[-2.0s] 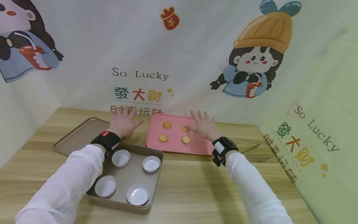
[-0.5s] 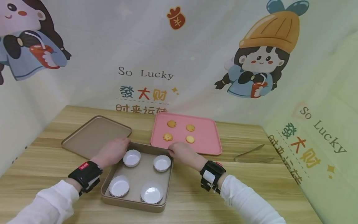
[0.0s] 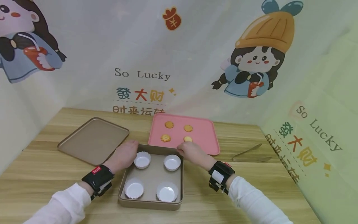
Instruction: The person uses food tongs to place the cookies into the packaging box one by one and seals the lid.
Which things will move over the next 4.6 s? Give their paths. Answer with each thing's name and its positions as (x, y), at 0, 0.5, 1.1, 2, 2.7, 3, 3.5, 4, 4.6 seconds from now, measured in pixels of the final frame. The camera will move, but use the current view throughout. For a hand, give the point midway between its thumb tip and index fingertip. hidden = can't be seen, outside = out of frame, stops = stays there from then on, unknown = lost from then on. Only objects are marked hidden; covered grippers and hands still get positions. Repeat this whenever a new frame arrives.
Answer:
square metal box with paper cups: (152, 177) (164, 175) (174, 174) stops
brown food tongs: (249, 154) (249, 154) (249, 154) (249, 154) (249, 152) (248, 150) (249, 146) (237, 136) (206, 138)
left hand: (135, 145) (143, 145) (152, 145) (152, 158) stops
right hand: (174, 149) (181, 148) (189, 145) (216, 143) (240, 148) (237, 147) (235, 149) (231, 139) (204, 140)

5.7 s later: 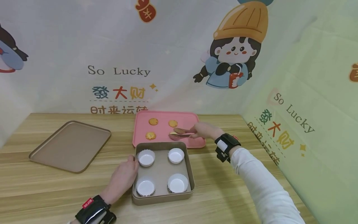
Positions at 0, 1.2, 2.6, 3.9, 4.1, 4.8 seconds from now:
brown food tongs: (189, 133) (173, 135) (159, 151) (165, 129) (164, 130) (161, 132)
pale round cookie: (174, 134) (155, 135) (144, 156) (145, 161) stops
right hand: (186, 136) (177, 137) (165, 151) (167, 131) (167, 132) (164, 134)

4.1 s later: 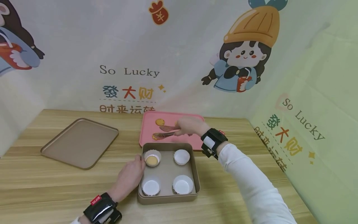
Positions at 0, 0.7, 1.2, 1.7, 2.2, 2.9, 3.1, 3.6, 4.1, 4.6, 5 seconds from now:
brown food tongs: (172, 131) (169, 133) (170, 133) (171, 132) (178, 131) (193, 152) (193, 152) (193, 153) (193, 130) (189, 126) (188, 127)
flower-shaped cookie: (157, 136) (157, 136) (158, 134) (160, 133) (164, 131) (180, 152) (182, 153) (180, 156) stops
right hand: (174, 133) (171, 135) (171, 135) (173, 134) (180, 134) (199, 150) (199, 150) (196, 151) (195, 135) (190, 131) (187, 131)

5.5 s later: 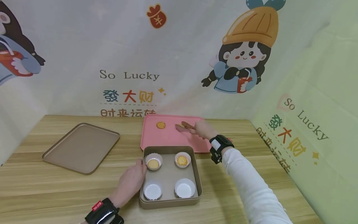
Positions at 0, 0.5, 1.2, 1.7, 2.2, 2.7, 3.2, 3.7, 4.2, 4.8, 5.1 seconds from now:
brown food tongs: (189, 129) (189, 130) (190, 130) (191, 131) (191, 131) (192, 129) (180, 161) (171, 182) stops
golden chocolate chip cookie: (183, 127) (184, 128) (184, 128) (184, 128) (184, 128) (178, 126) (160, 162) (153, 187) (151, 188) (152, 187) (154, 191)
right hand: (189, 132) (190, 134) (190, 134) (190, 135) (192, 135) (191, 134) (183, 161) (178, 179) stops

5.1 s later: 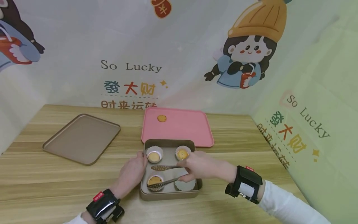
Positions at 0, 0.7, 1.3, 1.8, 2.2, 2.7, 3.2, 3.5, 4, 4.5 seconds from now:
brown food tongs: (172, 174) (179, 124) (174, 120) (171, 120) (171, 121) (170, 121) (172, 123) (174, 124) (180, 128) (197, 156)
golden chocolate chip cookie: (162, 118) (162, 118) (162, 118) (163, 118) (163, 118) (163, 118) (164, 121) (164, 122) (166, 126) (181, 157)
right hand: (178, 170) (180, 128) (175, 123) (171, 123) (171, 124) (171, 124) (174, 126) (176, 128) (182, 132) (201, 155)

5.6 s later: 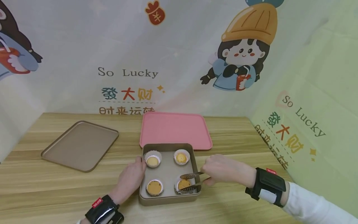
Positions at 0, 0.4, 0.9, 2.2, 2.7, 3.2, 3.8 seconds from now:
brown food tongs: (197, 180) (198, 179) (202, 163) (224, 138) (226, 143) stops
right hand: (202, 174) (201, 174) (203, 161) (220, 141) (219, 146) (209, 134) (188, 156)

